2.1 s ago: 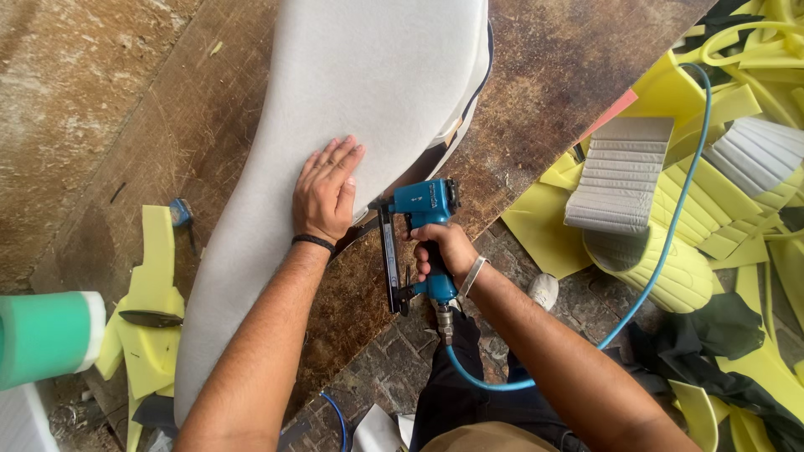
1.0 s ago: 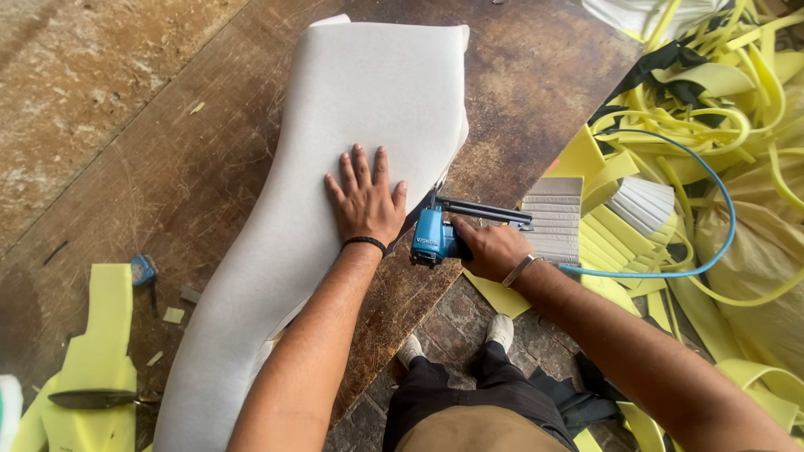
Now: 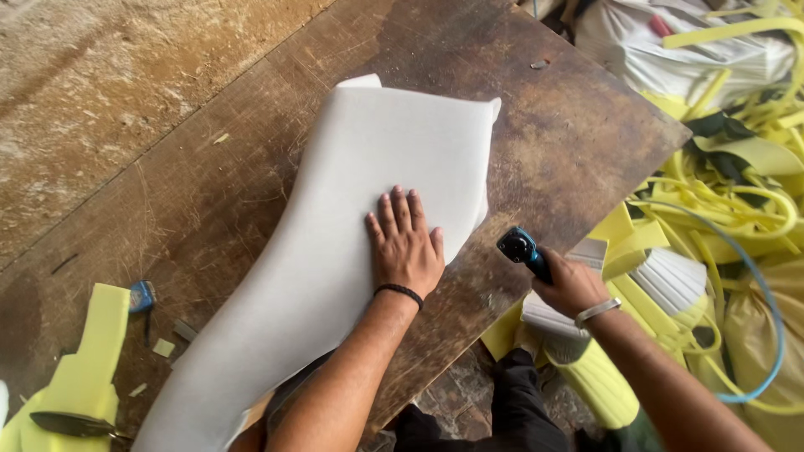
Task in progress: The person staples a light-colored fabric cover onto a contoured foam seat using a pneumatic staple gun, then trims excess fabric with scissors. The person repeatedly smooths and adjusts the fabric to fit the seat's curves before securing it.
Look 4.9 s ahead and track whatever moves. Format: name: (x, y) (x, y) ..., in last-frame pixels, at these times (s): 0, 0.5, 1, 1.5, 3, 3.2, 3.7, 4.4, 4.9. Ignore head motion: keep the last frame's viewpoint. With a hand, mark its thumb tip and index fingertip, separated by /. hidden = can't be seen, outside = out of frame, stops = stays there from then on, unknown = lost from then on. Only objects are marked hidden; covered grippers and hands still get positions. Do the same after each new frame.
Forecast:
blue pneumatic staple gun: (534, 260) (529, 226) (499, 226) (500, 246) (506, 273) (518, 247) (516, 209) (516, 207) (515, 217)
left hand: (437, 226)/(408, 188) (443, 204)/(434, 159) (447, 211)/(439, 164) (451, 208)/(442, 165) (442, 209)/(438, 174) (441, 212)/(437, 174) (437, 210)/(437, 175) stops
right hand: (537, 278)/(539, 249) (526, 219)/(508, 223) (503, 224)/(482, 228) (506, 239)/(490, 246) (498, 275)/(494, 280) (516, 265)/(501, 258) (509, 230)/(488, 199) (509, 219)/(486, 197) (513, 231)/(491, 207)

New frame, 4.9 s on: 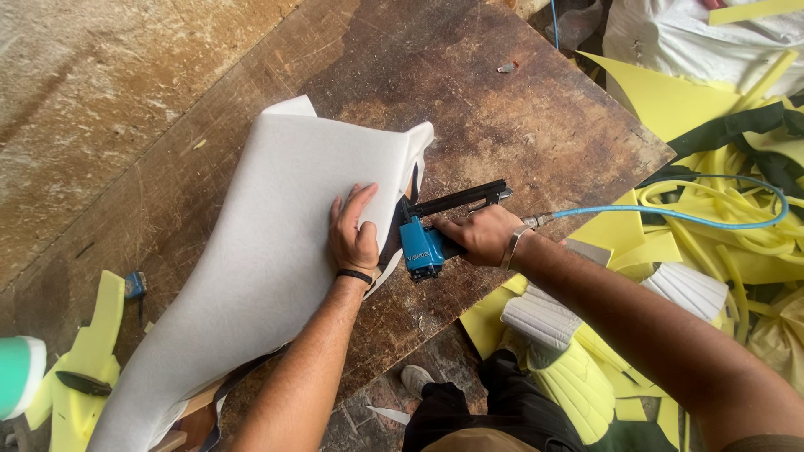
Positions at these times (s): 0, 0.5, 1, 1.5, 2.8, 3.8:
contoured seat with light grey cover: (276, 257) (276, 257) (276, 257) (271, 273) (299, 267) (234, 243)
blue pneumatic staple gun: (450, 232) (445, 227) (460, 225) (525, 175) hidden (455, 188)
left hand: (368, 222)/(373, 188) (368, 222)/(374, 187) (368, 221)/(374, 188) (375, 220)/(372, 190) outside outside/(4, 227)
right hand: (453, 244)/(435, 217) (451, 243)/(433, 213) (466, 232)/(445, 213) (516, 199)/(506, 175) (283, 141)/(296, 101) (449, 318)/(453, 298)

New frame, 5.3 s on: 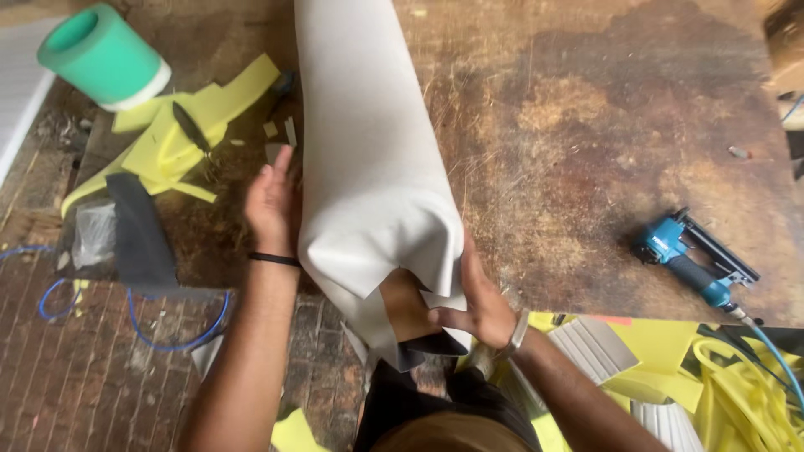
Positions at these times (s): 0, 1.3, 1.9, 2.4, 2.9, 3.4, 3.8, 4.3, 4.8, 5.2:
contoured seat with light grey cover: (367, 157) (318, 148) (333, 152) (335, 149) (343, 143) (363, 139) (349, 127) (361, 134) stops
left hand: (262, 160)/(292, 135) (393, 177)/(377, 131) (393, 175)/(385, 139) (372, 141)/(399, 133) (376, 138)/(400, 123) (375, 153)/(395, 130) (394, 242)/(426, 211) (392, 248)/(405, 203) (385, 262)/(406, 220) (399, 241)/(412, 233)
right hand: (426, 320)/(465, 216) (395, 237)/(401, 259) (343, 253)/(366, 231) (387, 258)/(396, 237) (332, 278)/(349, 279) (397, 251)/(405, 242) (391, 280)/(402, 260) (385, 270)/(384, 251) (392, 258)/(378, 255) (598, 239)/(581, 237)

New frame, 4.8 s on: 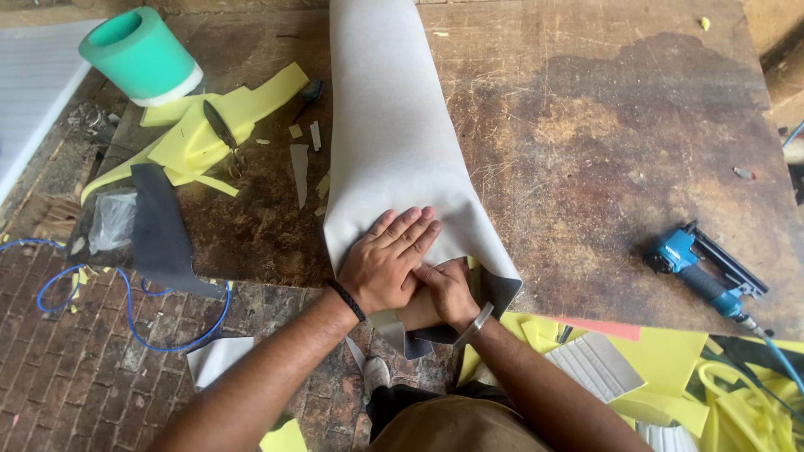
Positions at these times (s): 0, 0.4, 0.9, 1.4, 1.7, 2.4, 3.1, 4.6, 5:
blue pneumatic staple gun: (703, 269) (703, 269) (686, 250) (535, 304) (470, 275) (458, 272) (461, 270) (620, 261) (574, 311)
left hand: (411, 264)/(434, 223) (427, 243)/(440, 235) (426, 248)/(441, 245) (434, 256)/(450, 252) (437, 262)/(444, 266) (419, 259)/(432, 240) (396, 258)/(415, 251) (346, 282)/(317, 262) (374, 279)/(369, 277)
right hand: (417, 261)/(402, 259) (614, 254)/(597, 252) (642, 266)/(698, 238) (514, 338)/(516, 311) (470, 304)/(477, 288) (463, 301)/(474, 287) (468, 298)/(475, 289) (604, 274)/(636, 259) (513, 278)/(508, 266)

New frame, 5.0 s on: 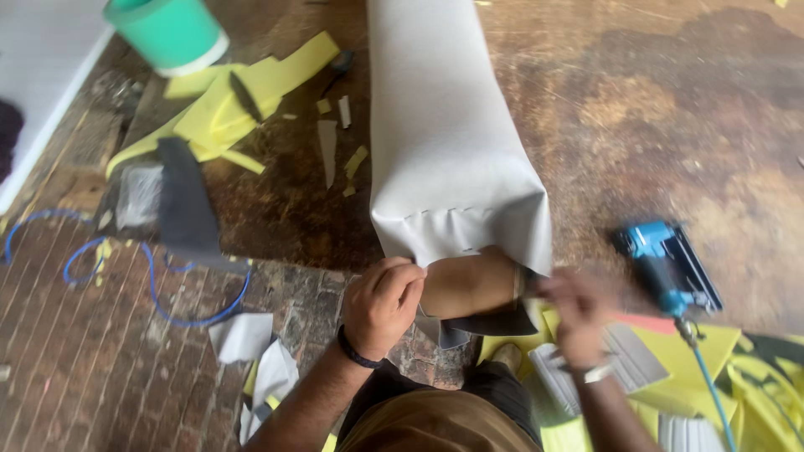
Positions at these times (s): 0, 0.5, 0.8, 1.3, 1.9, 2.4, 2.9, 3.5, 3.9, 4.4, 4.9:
contoured seat with light grey cover: (442, 126) (454, 162) (456, 160) (445, 158) (450, 158) (458, 154) (449, 146) (448, 146) (448, 138) (456, 136) (445, 138)
left hand: (420, 272)/(417, 270) (380, 264)/(423, 229) (403, 261)/(416, 228) (415, 249)/(408, 229) (387, 242)/(398, 230) (425, 226)/(422, 220) (437, 225)/(468, 185) (437, 237)/(470, 176) (446, 231)/(469, 174) (452, 224)/(441, 166) (436, 224)/(410, 173)
right hand: (558, 279)/(552, 266) (414, 262)/(432, 247) (430, 275)/(442, 259) (404, 265)/(459, 243) (427, 269)/(432, 266) (426, 237)/(441, 241) (429, 245)/(434, 247) (437, 249)/(453, 246) (457, 238)/(469, 245) (547, 276)/(542, 270) (634, 299)/(676, 267)

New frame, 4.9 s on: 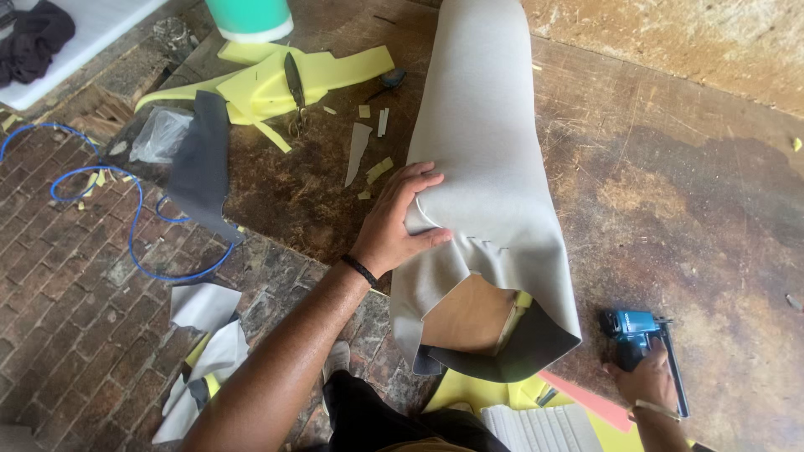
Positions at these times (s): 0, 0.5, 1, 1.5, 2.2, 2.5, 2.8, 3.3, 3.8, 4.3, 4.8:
contoured seat with light grey cover: (480, 157) (470, 147) (458, 143) (464, 149) (486, 157) (497, 157) (489, 158) (491, 153) (483, 130) (472, 127) (476, 129)
blue pneumatic staple gun: (643, 352) (535, 351) (458, 287) (491, 308) (649, 341) (663, 364) stops
left hand: (449, 238)/(438, 181) (458, 237)/(438, 184) (458, 230)/(437, 186) (473, 253)/(436, 184) (453, 258)/(415, 185) (476, 222)/(470, 173) (518, 264)/(551, 245) (524, 257)/(531, 270) (523, 248)/(525, 256) (506, 247)/(518, 270) (521, 235)/(519, 258)
right hand: (611, 364)/(657, 342) (535, 397)/(546, 342) (474, 336)/(484, 299) (501, 351)/(511, 317) (611, 341)/(649, 320) (542, 337)/(591, 289) (548, 323)/(586, 292) (510, 318)/(521, 291) (484, 285)/(501, 305) (467, 299)/(479, 308) (458, 299)/(482, 313)

